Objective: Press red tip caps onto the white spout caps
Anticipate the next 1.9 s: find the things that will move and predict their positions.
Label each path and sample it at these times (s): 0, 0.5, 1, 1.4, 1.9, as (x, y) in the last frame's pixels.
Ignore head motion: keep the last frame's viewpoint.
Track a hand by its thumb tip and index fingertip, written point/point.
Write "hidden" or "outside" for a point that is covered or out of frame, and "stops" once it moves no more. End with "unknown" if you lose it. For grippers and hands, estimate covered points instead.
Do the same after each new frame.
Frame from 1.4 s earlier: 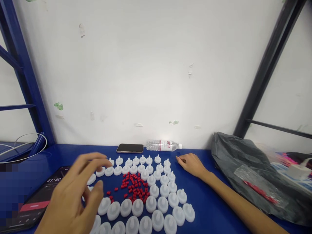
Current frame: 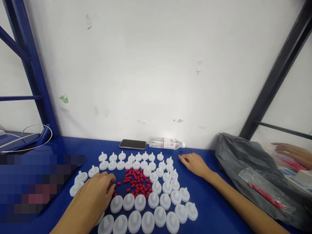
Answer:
left hand: (108, 183)/(113, 186) (107, 182)/(110, 189) (108, 184)/(112, 190) (109, 183)/(113, 188) (111, 177)/(116, 184)
right hand: (179, 156)/(185, 166) (179, 156)/(185, 165) (179, 156)/(185, 166) (180, 154)/(184, 163) (173, 174)/(175, 173)

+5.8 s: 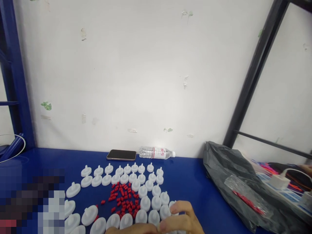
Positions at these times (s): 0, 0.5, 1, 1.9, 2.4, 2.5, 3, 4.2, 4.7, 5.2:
white spout cap: hidden (167, 178) (174, 176) hidden hidden hidden hidden (173, 178) stops
white spout cap: (156, 190) (156, 190) (156, 190) (157, 190) (157, 189) (156, 190) (157, 189) (150, 213) outside (156, 203)
red tip cap: hidden (169, 176) (176, 171) hidden hidden hidden (175, 172) stops
red tip cap: hidden hidden hidden hidden hidden hidden hidden (141, 224) outside (156, 206)

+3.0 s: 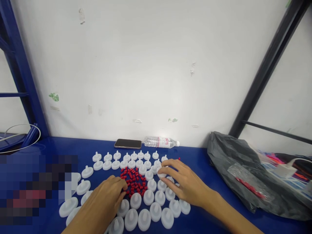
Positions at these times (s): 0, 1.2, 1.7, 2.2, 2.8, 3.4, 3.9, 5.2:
white spout cap: (162, 173) (156, 192) (154, 215) (163, 184) (172, 162) hidden hidden hidden
white spout cap: (170, 181) (170, 181) (170, 181) (170, 181) (170, 181) (169, 181) (167, 179) (167, 169)
red tip cap: hidden (149, 199) (157, 226) (164, 185) hidden hidden hidden hidden
left hand: (120, 188)/(125, 193) (150, 199)/(151, 201) unknown
right hand: (164, 179)/(159, 175) (165, 199)/(159, 206) (160, 221)/(163, 233) (167, 192)/(167, 195) (170, 163)/(166, 161) (165, 171)/(169, 176) (166, 174)/(166, 178) (166, 170)/(161, 169)

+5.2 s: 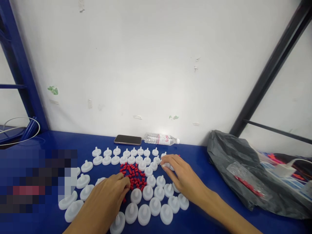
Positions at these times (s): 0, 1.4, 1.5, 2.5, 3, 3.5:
white spout cap: (167, 166) (166, 168) (165, 168) (165, 175) (159, 189) (160, 191)
red tip cap: hidden hidden hidden (137, 182) (152, 198) (148, 192)
left hand: (122, 185)/(126, 195) (127, 187)/(126, 198) (126, 187)/(126, 198) (138, 182)/(141, 182) (151, 200)/(159, 198) (146, 192)/(155, 187)
right hand: (166, 167)/(161, 166) (165, 169)/(160, 170) (165, 169)/(160, 170) (164, 175)/(161, 174) (159, 195)/(156, 186) (158, 197)/(159, 185)

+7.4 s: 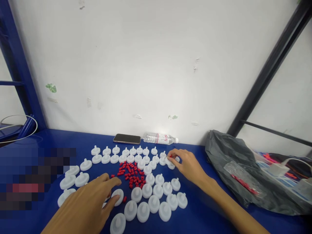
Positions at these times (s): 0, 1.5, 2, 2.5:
white spout cap: (170, 159) (159, 190) (159, 193) (158, 194)
right hand: (169, 159)/(168, 158) (157, 197)/(153, 184) (156, 197)/(152, 189) (156, 197)/(152, 190)

